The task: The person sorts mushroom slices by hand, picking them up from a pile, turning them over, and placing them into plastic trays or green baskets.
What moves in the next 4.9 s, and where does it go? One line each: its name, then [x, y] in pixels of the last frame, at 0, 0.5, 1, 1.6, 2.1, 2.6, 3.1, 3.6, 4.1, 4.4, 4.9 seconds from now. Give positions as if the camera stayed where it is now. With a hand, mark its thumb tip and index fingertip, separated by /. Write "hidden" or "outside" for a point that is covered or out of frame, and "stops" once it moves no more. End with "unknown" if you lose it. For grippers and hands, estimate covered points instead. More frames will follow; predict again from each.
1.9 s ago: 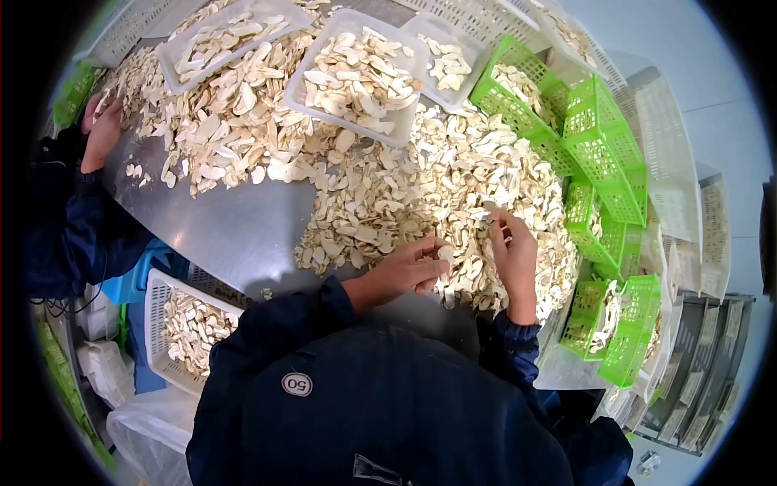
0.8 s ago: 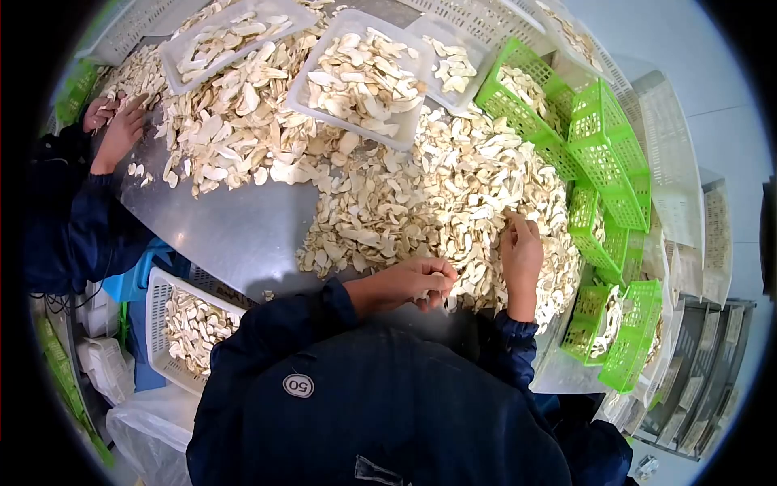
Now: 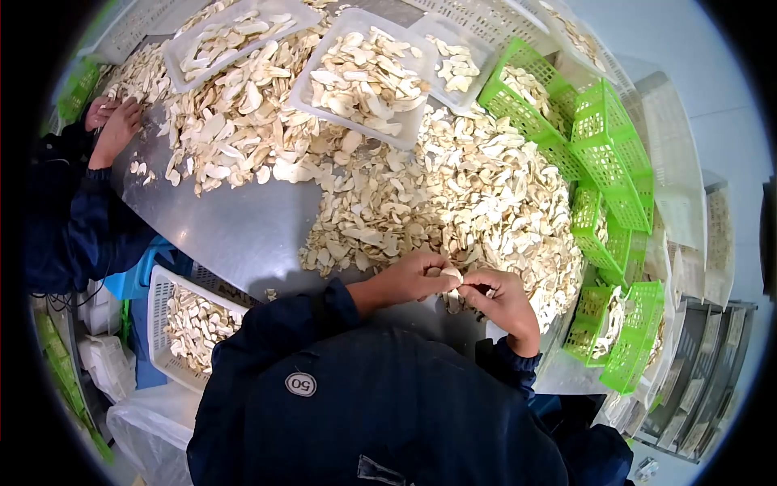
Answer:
broad mushroom slice: hidden hidden [504, 246] [451, 253] hidden hidden hidden hidden hidden hidden hidden
notched mushroom slice: hidden hidden hidden hidden hidden hidden hidden hidden hidden [500, 248] [463, 265]
left hand: [456, 284]/[453, 284] [455, 280]/[454, 287] [454, 279]/[460, 278] [458, 268]/[457, 264] [445, 255]/[451, 258] [452, 285]/[452, 290] [451, 285]/[457, 284] [451, 283]/[456, 281] [458, 270]/[464, 277] [453, 273]/[457, 282] [456, 277]/[458, 275]
right hand: [463, 291]/[462, 285] [493, 244]/[502, 241] [512, 250]/[507, 252] [464, 271]/[467, 265] [482, 261]/[477, 262] [487, 256]/[489, 254] [522, 245]/[524, 236] [522, 251]/[524, 245] [508, 252]/[513, 245] [499, 256]/[504, 252] [471, 273]/[470, 259]

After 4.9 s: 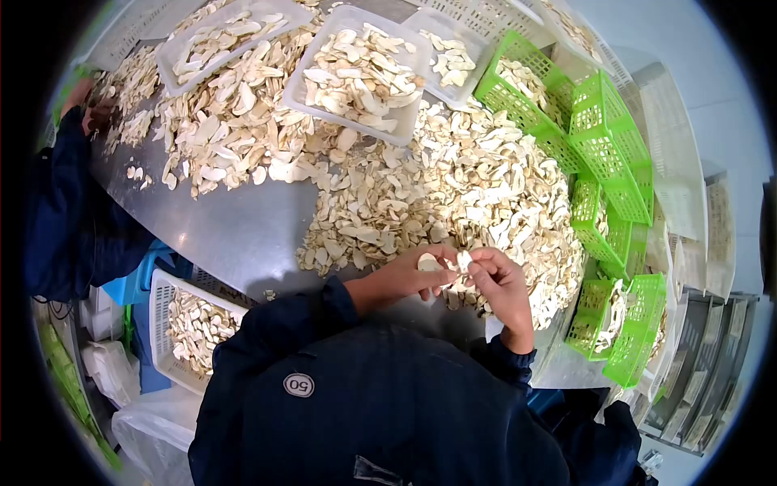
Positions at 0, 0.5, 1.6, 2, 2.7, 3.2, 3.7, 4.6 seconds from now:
handful of mushroom slices: [429, 270] [430, 271] [432, 282] [430, 287] [426, 289] [427, 287] [426, 288] [433, 282]
left hand: [455, 274]/[457, 272] [457, 278]/[453, 279] [449, 256]/[460, 268] [453, 262]/[464, 276] [452, 266]/[458, 276] [453, 267]/[459, 279] [453, 266]/[461, 274] [446, 254]/[458, 269]
right hand: [471, 269]/[469, 255] [467, 276]/[460, 256] [480, 220]/[484, 210] [484, 211]/[486, 197] [497, 196]/[495, 178] [493, 210]/[491, 216] [500, 178]/[497, 167] [480, 201]/[475, 186]

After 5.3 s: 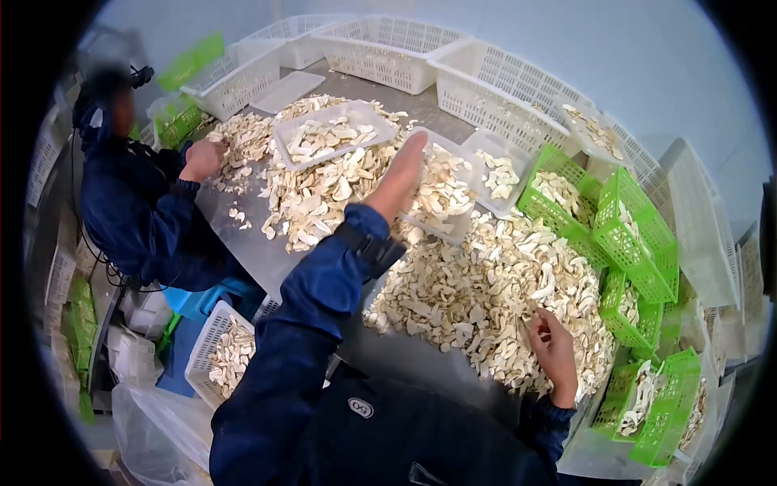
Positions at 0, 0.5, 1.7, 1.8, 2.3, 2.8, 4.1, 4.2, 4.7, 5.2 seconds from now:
handful of mushroom slices: hidden hidden hidden [498, 344] [498, 339] [489, 342] [486, 344] [485, 338] [483, 331] [490, 326]
long curved mushroom slice: hidden hidden hidden hidden hidden hidden [525, 284] [524, 284] [527, 281] [481, 282]
left hand: [425, 133]/[431, 139] [498, 358]/[500, 367] [499, 320]/[514, 334] [499, 327]/[512, 341] [501, 318]/[513, 335] [503, 321]/[511, 340] [504, 330]/[507, 345] [499, 315]/[511, 335] [486, 350]/[512, 320] [504, 335]/[508, 339]
right hand: [533, 332]/[539, 311] [540, 341]/[544, 330] [525, 312]/[519, 309] [527, 297]/[531, 289] [527, 312]/[526, 303] [531, 318]/[532, 312] [528, 283]/[527, 291] [527, 282]/[525, 290] [530, 297]/[530, 297] [490, 291]/[492, 296]

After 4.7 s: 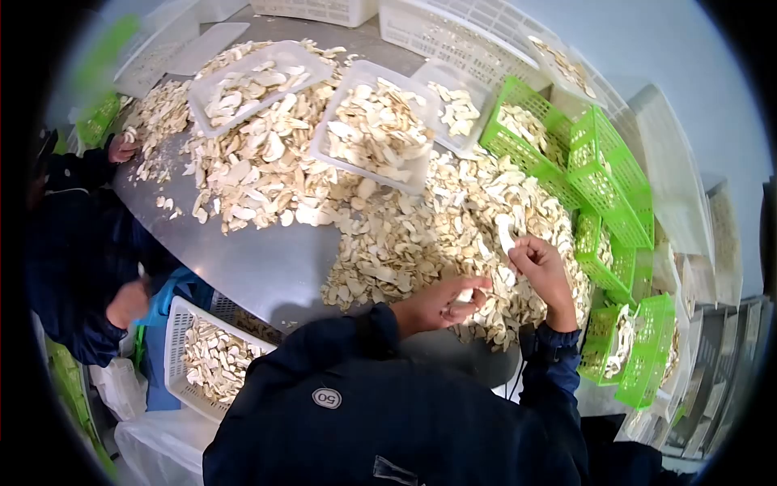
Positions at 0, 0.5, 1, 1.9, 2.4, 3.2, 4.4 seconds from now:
handful of mushroom slices: [463, 299] [469, 289] [455, 285] [435, 257] [414, 238] hidden [466, 313]
long curved mushroom slice: [505, 234] [454, 240] [462, 199] [475, 122] hidden hidden hidden
left hand: [469, 321]/[494, 283] [487, 299]/[490, 302] [470, 260]/[479, 268] [431, 229]/[456, 243] [417, 219]/[431, 230] [487, 315]/[493, 320] [483, 304]/[493, 308]
right hand: [510, 252]/[509, 252] [466, 251]/[467, 255] [455, 208]/[455, 196] [487, 157]/[475, 160] [379, 137]/[394, 150] [610, 308]/[603, 303] [523, 282]/[526, 290]

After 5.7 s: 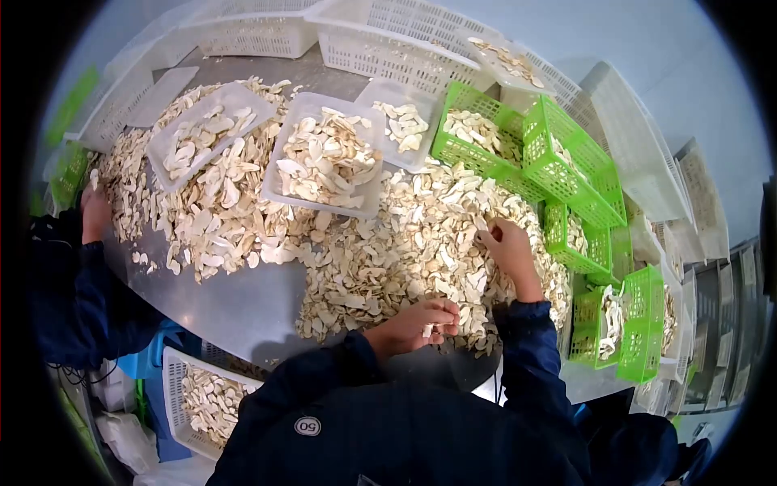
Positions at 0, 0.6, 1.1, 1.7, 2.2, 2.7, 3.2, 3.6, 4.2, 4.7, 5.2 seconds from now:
handful of mushroom slices: [431, 327] [438, 323] [433, 322] [431, 323] [432, 324] [432, 322] [429, 317] [429, 316] [432, 317] [431, 318] [415, 303]
left hand: [451, 310]/[459, 312] [449, 308]/[461, 305] [453, 294]/[467, 302] [450, 300]/[462, 306] [448, 302]/[459, 305] [443, 296]/[456, 306] [439, 291]/[455, 301] [436, 286]/[456, 304] [439, 295]/[457, 299] [444, 294]/[459, 302] [416, 281]/[439, 285]
right hand: [482, 235]/[493, 235] [479, 212]/[483, 213] [479, 217]/[485, 220] [471, 211]/[478, 211] [477, 199]/[484, 193] [463, 198]/[470, 192] [459, 206]/[460, 208] [461, 217]/[466, 221] [450, 247]/[450, 246] [444, 244]/[444, 234] [496, 298]/[494, 292]

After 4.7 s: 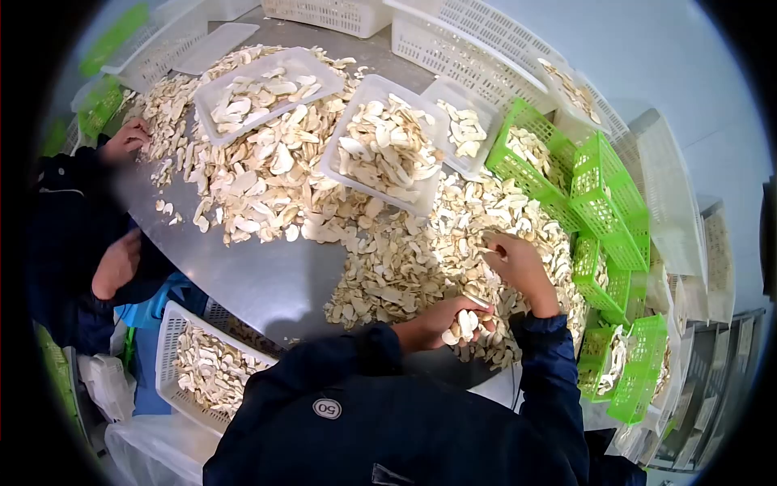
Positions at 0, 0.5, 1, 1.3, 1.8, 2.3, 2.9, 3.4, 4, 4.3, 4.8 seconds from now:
handful of mushroom slices: [465, 326] [455, 309] hidden hidden hidden hidden hidden hidden hidden hidden hidden
oblong mushroom slice: hidden hidden hidden hidden hidden hidden hidden [448, 322] [478, 340] [467, 340] [470, 328]
left hand: [483, 305]/[494, 315] [461, 288]/[480, 295] [416, 120]/[402, 102] [453, 214]/[454, 182] [455, 281]/[463, 265] [451, 334]/[451, 339] [466, 360]/[469, 360] [453, 328]/[460, 328] [499, 330]/[503, 332] [491, 333]/[491, 337] [487, 306]/[497, 316]
right hand: [490, 256]/[492, 247] [531, 317]/[530, 312] [528, 358]/[527, 352] [525, 351]/[526, 344] [490, 300]/[490, 292] [585, 275]/[596, 257] [490, 289]/[490, 279] [466, 314]/[464, 313] [492, 274]/[498, 258] [499, 268]/[497, 250] [501, 288]/[498, 280]

